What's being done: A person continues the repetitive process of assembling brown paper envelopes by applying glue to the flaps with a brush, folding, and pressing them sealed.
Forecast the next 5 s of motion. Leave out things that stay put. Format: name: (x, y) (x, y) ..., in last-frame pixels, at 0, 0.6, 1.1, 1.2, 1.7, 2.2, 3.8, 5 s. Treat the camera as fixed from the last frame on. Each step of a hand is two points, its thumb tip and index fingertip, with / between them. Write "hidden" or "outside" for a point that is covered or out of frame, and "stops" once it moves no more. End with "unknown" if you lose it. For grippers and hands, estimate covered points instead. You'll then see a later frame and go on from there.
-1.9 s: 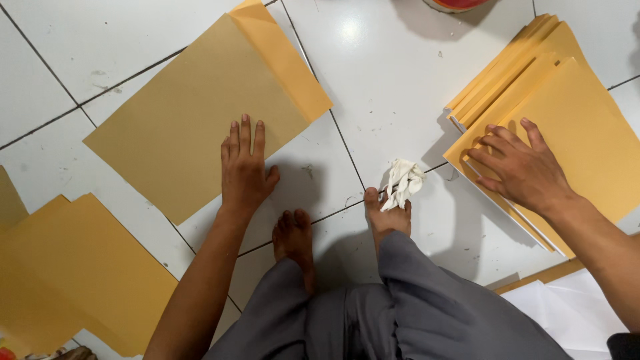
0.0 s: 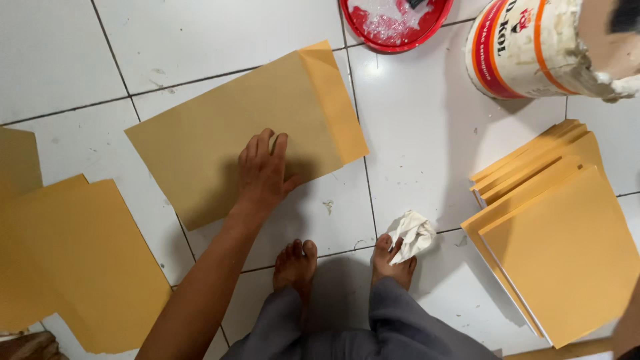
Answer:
glue brush with cloth-wrapped handle: (625, 18) outside outside outside (636, 146) outside (303, 83) (273, 21)
left hand: (299, 186)/(284, 146) (297, 185)/(283, 144) (298, 181)/(283, 140) (298, 181)/(282, 140) (296, 181)/(281, 140) (297, 181)/(280, 137) (297, 186)/(272, 109) (298, 186)/(272, 110)
right hand: (387, 245)/(399, 244) outside unknown

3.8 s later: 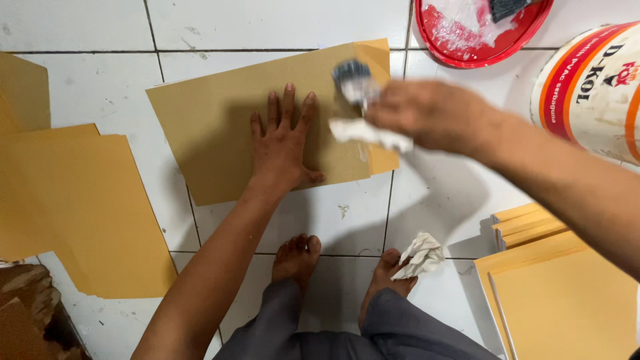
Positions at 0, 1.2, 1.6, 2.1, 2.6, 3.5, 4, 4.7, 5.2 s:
glue brush with cloth-wrapped handle: (367, 100) (355, 24) (380, 211) (383, 200) (347, 12) (375, 166) outside (534, 36) (539, 47)
right hand: (385, 125)/(377, 128) (375, 66)/(355, 64) (396, 231)/(389, 222) (404, 213)/(388, 210) (377, 32)/(365, 32) (397, 179)/(390, 174) outside (554, 48)/(552, 57) (437, 118)/(450, 115)

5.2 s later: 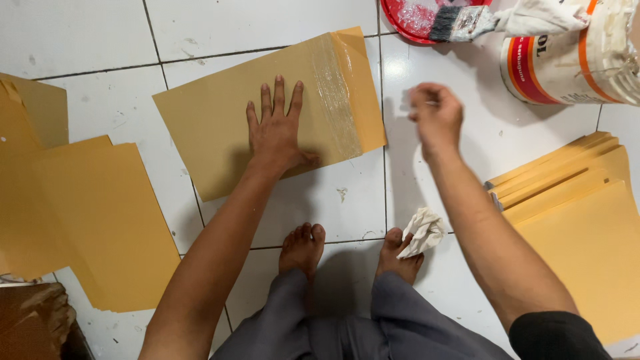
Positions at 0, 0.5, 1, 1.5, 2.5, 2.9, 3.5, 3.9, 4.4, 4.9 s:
brown paper envelope with orange flap: (274, 113) (270, 114) (268, 115) (261, 115) stops
crumpled white rag: (423, 231) (423, 231) (423, 231) (417, 239) (360, 122) (346, 74) (339, 55) (335, 56) (336, 56) (377, 150)
left hand: (316, 170)/(300, 89) (316, 168)/(301, 91) (356, 102)/(342, 119) (330, 109)/(322, 127) (326, 114)/(322, 126) (328, 113)/(320, 128) (326, 113)/(307, 120) (328, 113)/(309, 122) (326, 114)/(317, 127) (328, 113)/(317, 125)
right hand: (415, 97)/(427, 94) (363, 136)/(372, 133) (351, 144)/(361, 151) (401, 241)/(420, 224) (356, 121)/(364, 115) (338, 71)/(349, 72) (331, 48)/(347, 54) (328, 40)/(349, 55) (327, 48)/(338, 54) (368, 152)/(372, 154)

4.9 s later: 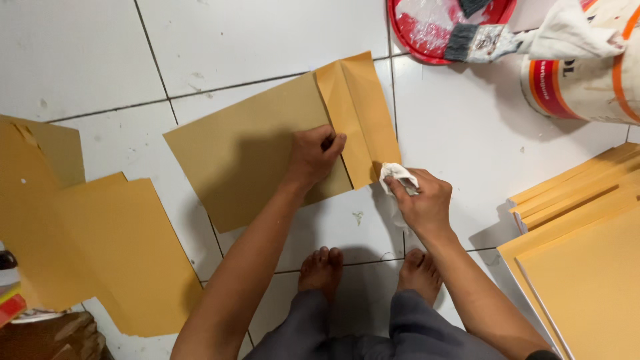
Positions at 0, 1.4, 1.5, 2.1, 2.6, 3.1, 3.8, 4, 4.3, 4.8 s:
crumpled white rag: (397, 182) (322, 77) (333, 102) (387, 174) (360, 113) (363, 132) (370, 155) (388, 194) (393, 234) (440, 246)
left hand: (342, 141)/(331, 153) (321, 151)/(302, 120) (322, 151)/(302, 120) (322, 152)/(302, 120) (320, 153)/(300, 119) (321, 157)/(302, 120) (321, 156)/(301, 120) (320, 154)/(300, 120) (319, 153)/(300, 118) (363, 179)/(371, 168)
right hand: (386, 181)/(390, 183) (321, 86)/(322, 75) (327, 115)/(330, 104) (385, 173)/(396, 172) (350, 110)/(363, 127) (350, 111)/(360, 121) (357, 136)/(368, 144) (372, 190)/(383, 184) (388, 233)/(396, 231) (453, 245)/(458, 238)

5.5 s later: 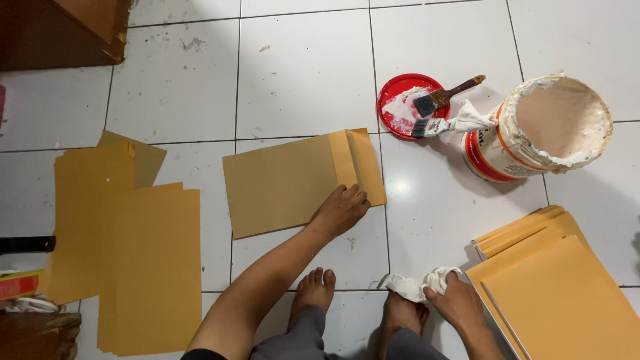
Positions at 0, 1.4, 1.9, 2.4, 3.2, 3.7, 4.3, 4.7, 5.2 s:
brown paper envelope with orange flap: (290, 183) (277, 181) (320, 199) (314, 194) stops
crumpled white rag: (424, 283) hidden (391, 267) (391, 267) (409, 267) (366, 169) (362, 150) (367, 166) (367, 168)
left hand: (353, 208)/(359, 211) (228, 217)/(237, 199) (264, 183)/(267, 175) (296, 181)/(295, 161) (354, 207)/(353, 182) stops
right hand: (427, 294)/(448, 292) (330, 161)/(328, 156) (372, 169)/(374, 165) (362, 173)/(374, 163) (421, 281)/(441, 277) (376, 184)/(382, 180) (374, 166)/(377, 163) (377, 181)/(380, 178) (377, 182)/(380, 179)

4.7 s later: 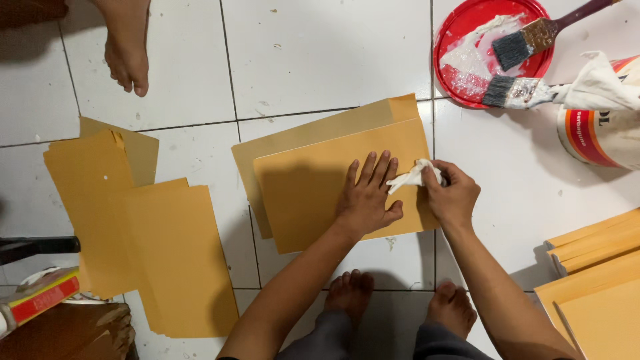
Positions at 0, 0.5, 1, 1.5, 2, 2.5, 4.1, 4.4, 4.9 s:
brown paper envelope with orange flap: (346, 186) (346, 186) (346, 186) (346, 186) (346, 186) (346, 186) outside outside outside
crumpled white rag: (418, 175) (418, 176) (411, 164) (412, 162) (407, 134) (416, 286) (446, 280) stops
left hand: (398, 209)/(396, 167) (397, 211)/(395, 170) (398, 210)/(394, 166) (397, 209)/(395, 165) (398, 210)/(396, 165) (401, 206)/(395, 164) outside/(630, 345) (479, 270)/(499, 272) outside
right hand: (427, 172)/(430, 166) (426, 174)/(430, 168) (425, 163)/(428, 157) (424, 163)/(428, 157) (421, 135)/(424, 131) (426, 279)/(427, 272) (467, 303)/(491, 247) outside outside

